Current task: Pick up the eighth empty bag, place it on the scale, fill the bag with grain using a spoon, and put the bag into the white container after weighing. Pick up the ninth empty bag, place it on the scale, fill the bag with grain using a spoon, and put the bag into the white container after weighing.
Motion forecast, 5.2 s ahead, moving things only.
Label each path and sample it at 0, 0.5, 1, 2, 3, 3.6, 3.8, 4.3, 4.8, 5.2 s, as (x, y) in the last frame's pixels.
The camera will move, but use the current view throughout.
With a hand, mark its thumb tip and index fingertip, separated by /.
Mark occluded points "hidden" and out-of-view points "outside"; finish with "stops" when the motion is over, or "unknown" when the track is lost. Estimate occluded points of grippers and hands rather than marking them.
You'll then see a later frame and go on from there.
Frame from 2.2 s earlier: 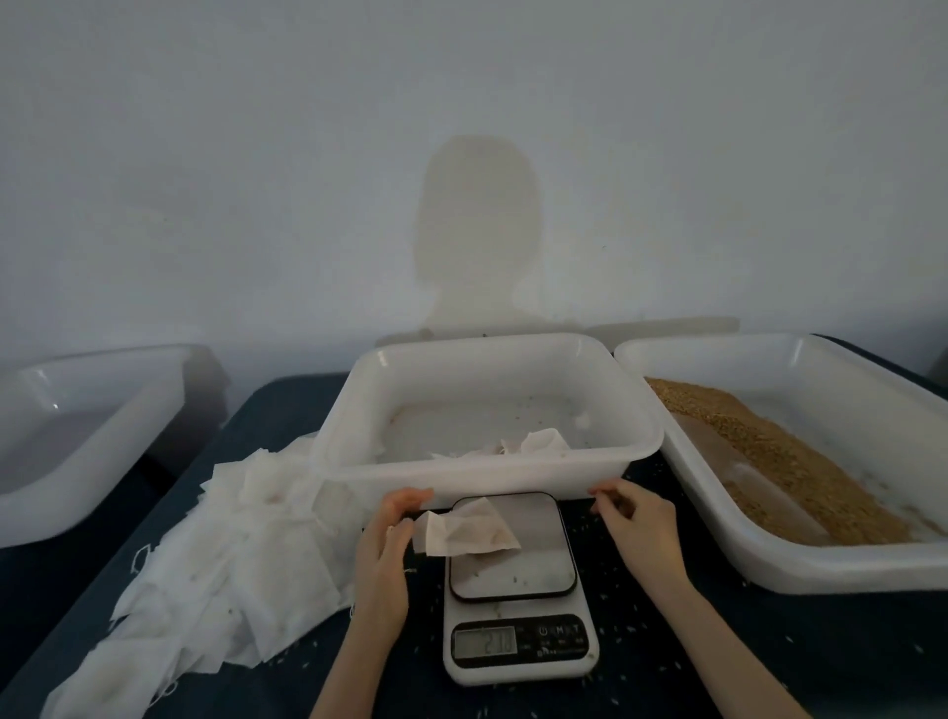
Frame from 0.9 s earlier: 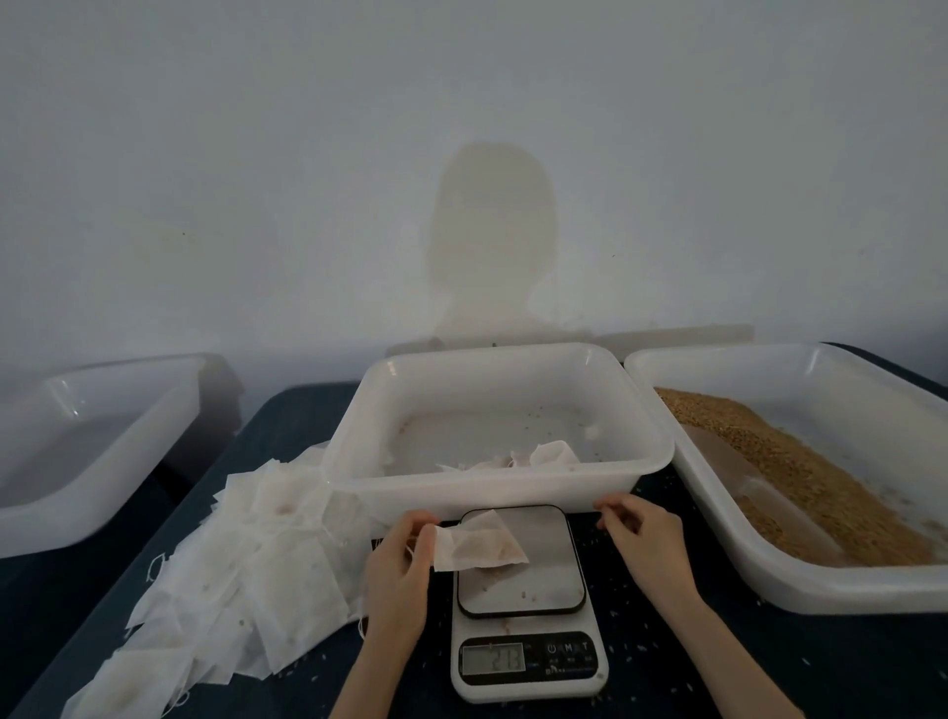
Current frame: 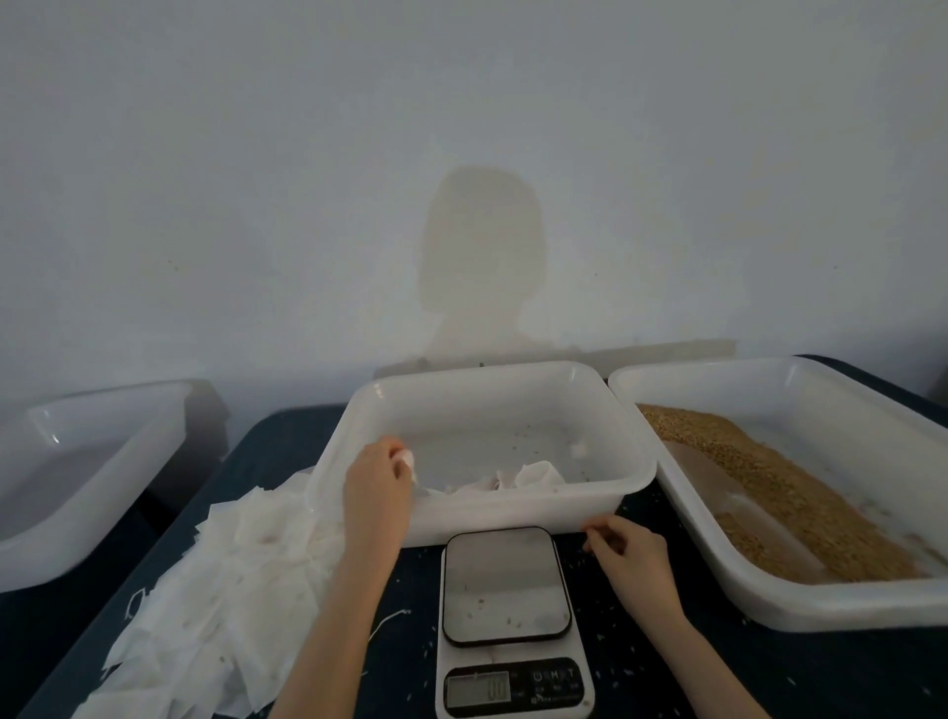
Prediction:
white drawstring bag: (406, 463) (426, 491) stops
white drawstring bag: hidden hidden hidden (307, 542) (277, 518) (439, 503) (491, 511) (496, 505) (493, 510) (511, 514)
left hand: (392, 458)/(405, 450) (406, 479)/(408, 481) (337, 580)/(322, 571) (281, 517)/(282, 528) (220, 514)/(238, 505) (403, 482)/(419, 483) (455, 485)/(467, 486) (462, 480)/(471, 480) (520, 480)/(520, 490) (497, 482)/(498, 492)
right hand: (587, 535)/(577, 533) (586, 536)/(576, 535) (584, 538)/(574, 536) (583, 542)/(573, 538) (581, 544)/(571, 544) (560, 518)/(545, 519) (531, 508)/(512, 521) (526, 504)/(516, 510) (499, 499)/(497, 502) (537, 487)/(520, 496)

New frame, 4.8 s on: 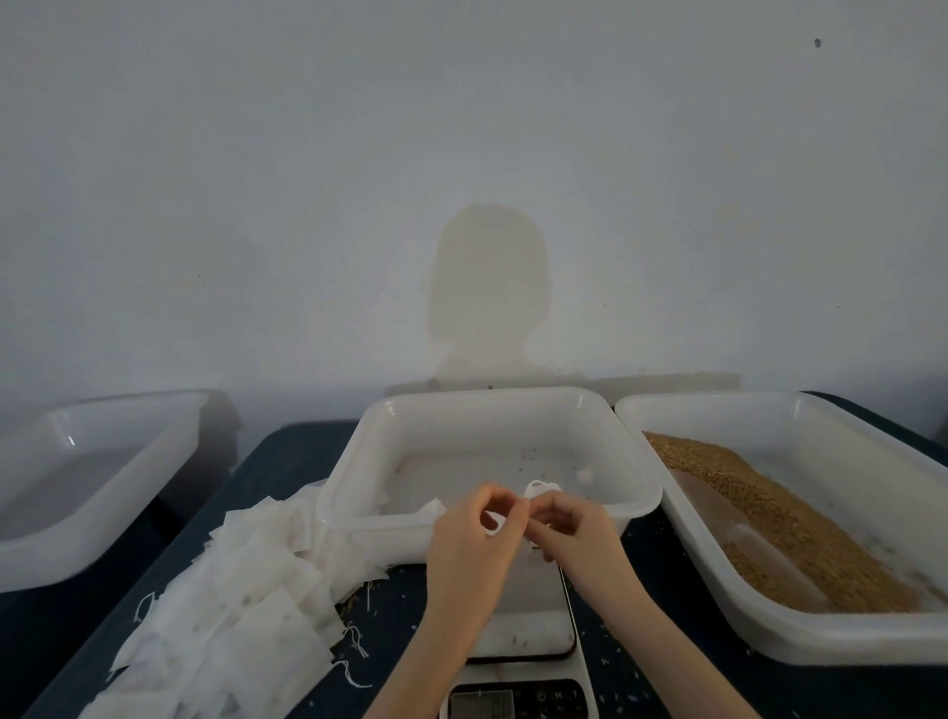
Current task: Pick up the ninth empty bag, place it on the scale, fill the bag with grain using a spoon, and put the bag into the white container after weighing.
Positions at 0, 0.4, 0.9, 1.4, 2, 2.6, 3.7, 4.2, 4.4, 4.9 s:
white drawstring bag: (504, 526) (521, 532) (528, 530) (537, 540) (575, 531) (608, 536) (617, 547) (550, 508) (527, 511) (540, 523)
clear plastic scoop: (735, 532) (735, 532) (735, 532) (735, 532) (735, 532) (744, 509) (735, 462) (668, 480) (641, 501) (641, 510)
left hand: (530, 498)/(531, 508) (508, 500)/(508, 509) (527, 521)/(524, 524) (581, 580)/(555, 496) (600, 559)/(563, 537) (634, 566)/(597, 545) (639, 577)/(596, 569) (569, 525)/(549, 499) (553, 521)/(533, 478) (566, 539)/(548, 492)
right hand: (510, 516)/(508, 519) (546, 507)/(530, 514) (529, 521)/(527, 531) (546, 553)/(550, 569) (709, 453)/(704, 464) (784, 520)/(799, 535) (765, 493)/(763, 487) (741, 511)/(716, 483) (719, 518)/(688, 494) (715, 525)/(682, 497)

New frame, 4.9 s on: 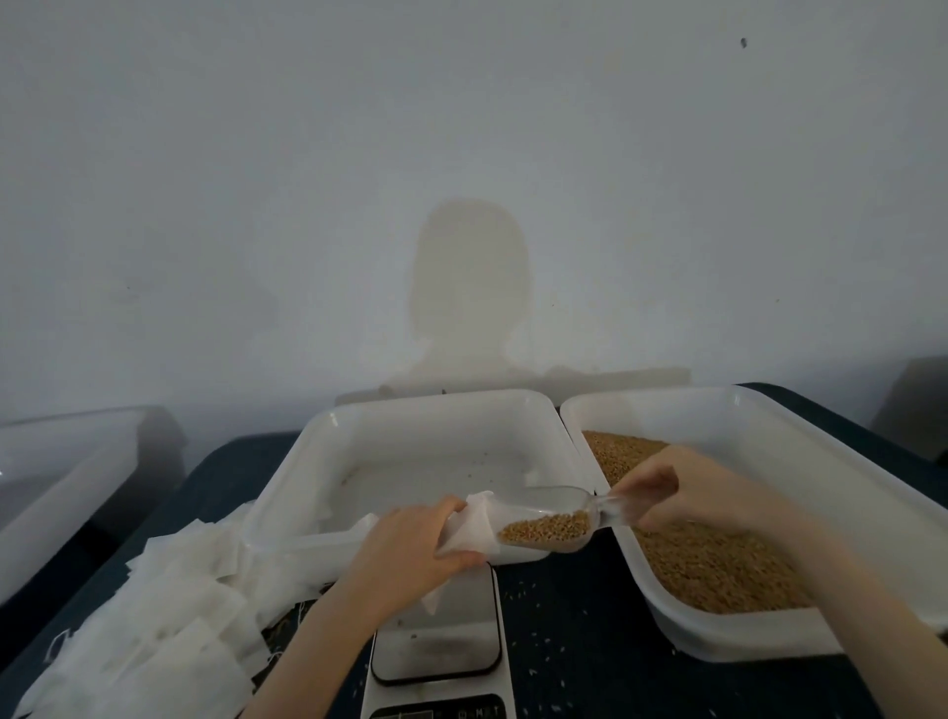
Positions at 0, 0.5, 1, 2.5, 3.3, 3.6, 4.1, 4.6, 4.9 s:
white drawstring bag: (465, 535) (467, 544) (487, 562) (486, 538) (453, 591) (433, 592) stops
clear plastic scoop: (563, 517) (547, 525) (542, 492) (521, 470) (647, 520) (620, 544) stops
left hand: (489, 551)/(475, 503) (503, 566)/(484, 507) (532, 556)/(513, 541) (505, 532)/(485, 524) (435, 582)/(444, 570) (379, 587)/(390, 573) (335, 594)/(354, 597) (324, 595)/(342, 597) (325, 595)/(344, 599)
right hand: (632, 529)/(602, 503) (609, 521)/(576, 508) (563, 451)/(542, 422) (561, 434)/(533, 403) (671, 522)/(699, 542) (624, 490)/(625, 501) (520, 575)/(523, 598) (524, 578)/(517, 591) (521, 579)/(514, 591)

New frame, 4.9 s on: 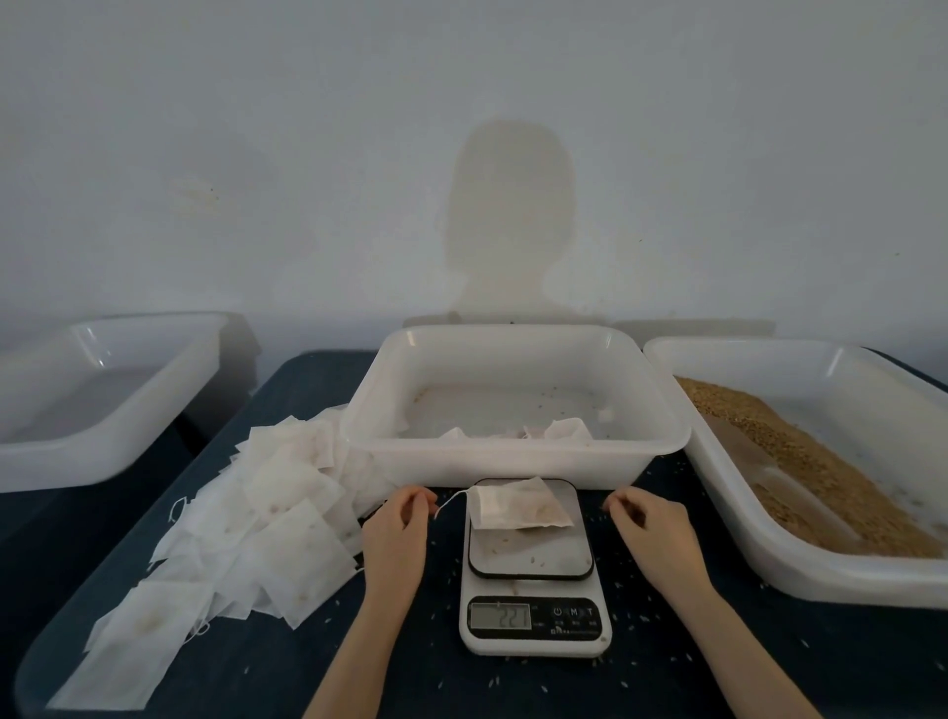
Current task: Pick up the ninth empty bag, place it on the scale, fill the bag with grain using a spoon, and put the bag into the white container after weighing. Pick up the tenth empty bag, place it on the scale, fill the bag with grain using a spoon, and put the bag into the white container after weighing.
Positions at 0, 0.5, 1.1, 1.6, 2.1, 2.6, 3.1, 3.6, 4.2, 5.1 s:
white drawstring bag: (520, 506) (503, 506) (503, 388) (485, 434) (494, 432) (503, 431) stops
white drawstring bag: (299, 560) (299, 560) (299, 560) (299, 560) (335, 551) (340, 536) (479, 458) (507, 479) (513, 502) (539, 510)
left hand: (418, 494)/(435, 499) (420, 496)/(437, 503) (421, 495)/(438, 501) (425, 499)/(442, 505) (374, 534)/(352, 527) (334, 513)/(333, 498) (473, 462)/(474, 460) (512, 482)/(521, 481) (509, 483)/(517, 494) (547, 493)/(543, 497)
right hand: (607, 503)/(601, 512) (494, 504)/(492, 472) (514, 349)/(502, 350) (499, 433)/(516, 437) (442, 449)/(432, 458) (404, 527)/(389, 531) (476, 465)/(462, 477) (509, 475)/(504, 504) (521, 477)/(516, 506) (534, 481)/(534, 497)

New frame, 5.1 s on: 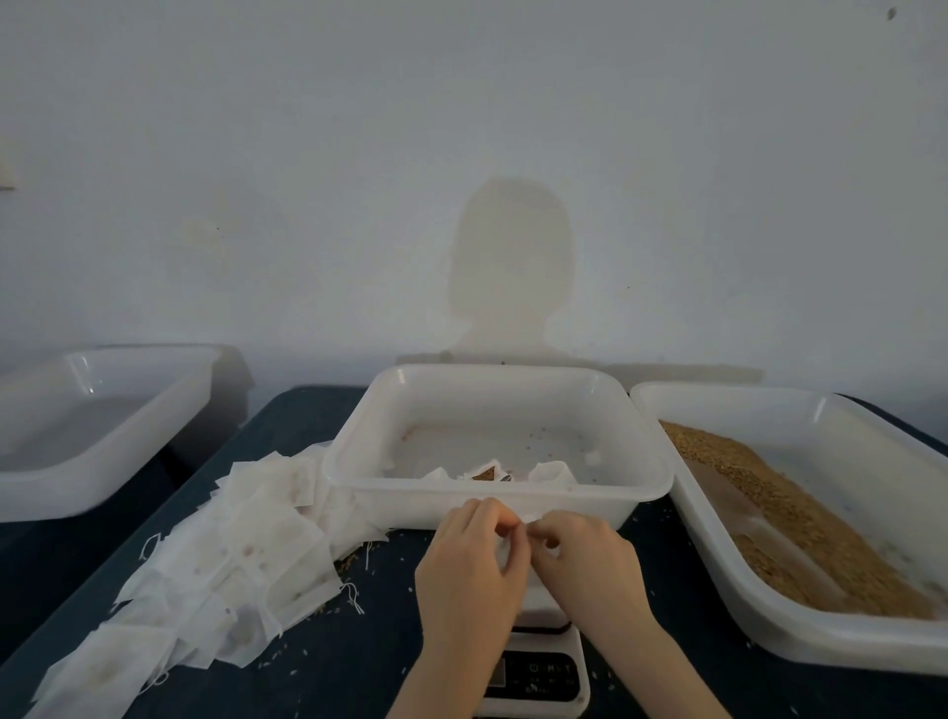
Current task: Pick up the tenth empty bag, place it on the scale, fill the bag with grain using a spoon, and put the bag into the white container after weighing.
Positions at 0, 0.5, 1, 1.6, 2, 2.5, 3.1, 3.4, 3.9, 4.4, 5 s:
white drawstring bag: (517, 557) (532, 547) (556, 538) (608, 543) (612, 557) (620, 567) (582, 559) (517, 513) (477, 504) (498, 524) (502, 538)
clear plastic scoop: (749, 523) (749, 523) (749, 523) (739, 509) (770, 517) (738, 489) (704, 423) (623, 451) (586, 503) (584, 518) (592, 521)
left hand: (525, 540)/(519, 543) (555, 612)/(546, 497) (587, 575)/(563, 545) (631, 576)/(599, 545) (630, 575)/(607, 570) (636, 585)/(621, 575) (599, 574)/(584, 567) (542, 533)/(514, 518) (502, 530)/(470, 510) (533, 538)/(509, 492) (536, 549)/(529, 489)
right hand: (512, 526)/(513, 543) (536, 544)/(548, 562) (580, 534)/(578, 560) (759, 538)/(768, 535) (828, 514)/(811, 516) (756, 490)/(779, 515) (753, 455)/(739, 428) (686, 464)/(660, 436) (650, 497)/(618, 477) (642, 505)/(609, 489) (651, 504)/(612, 489)

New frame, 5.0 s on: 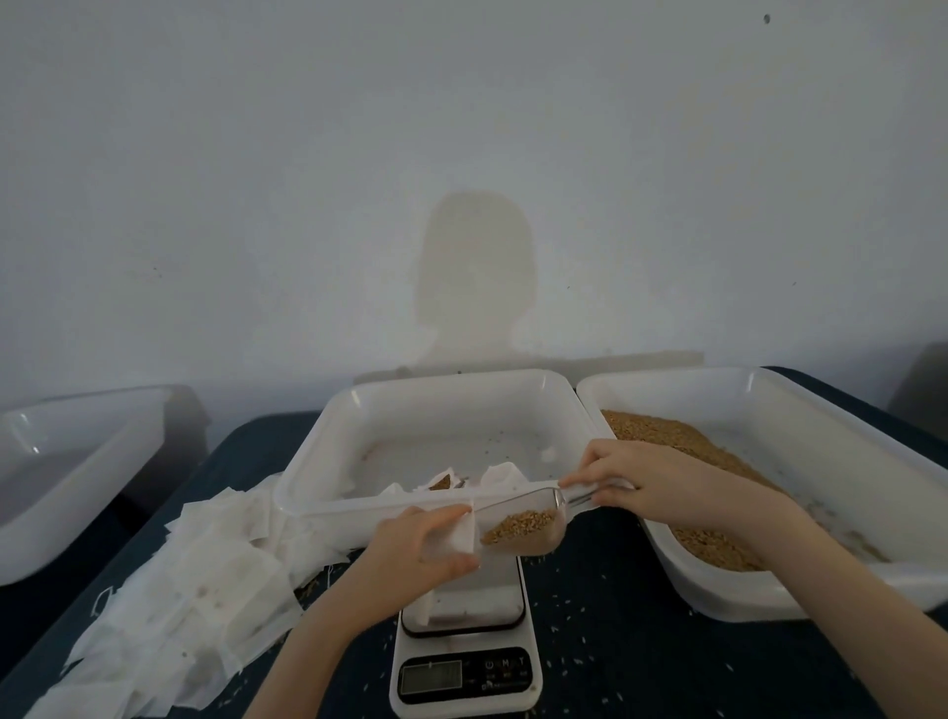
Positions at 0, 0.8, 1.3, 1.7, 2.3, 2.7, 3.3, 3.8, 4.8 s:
white drawstring bag: (449, 546) (486, 548) (462, 524) (482, 551) (456, 555) (456, 555) (456, 555) (456, 555) (436, 462)
clear plastic scoop: (529, 517) (513, 459) (558, 460) (673, 456) (672, 482) (672, 502) stops
left hand: (479, 552)/(472, 495) (515, 528)/(477, 476) (469, 501)/(474, 485) (454, 540)/(477, 537) (396, 530)/(410, 530) (355, 548)/(374, 555) (347, 553)/(367, 557) stops
right hand: (582, 494)/(548, 485) (553, 375)/(511, 399) (636, 439)/(592, 419) (701, 476)/(721, 494) (612, 456)/(616, 474) (547, 524)/(562, 561) (553, 543)/(565, 575) (536, 537)/(538, 555) (445, 431)/(437, 435)

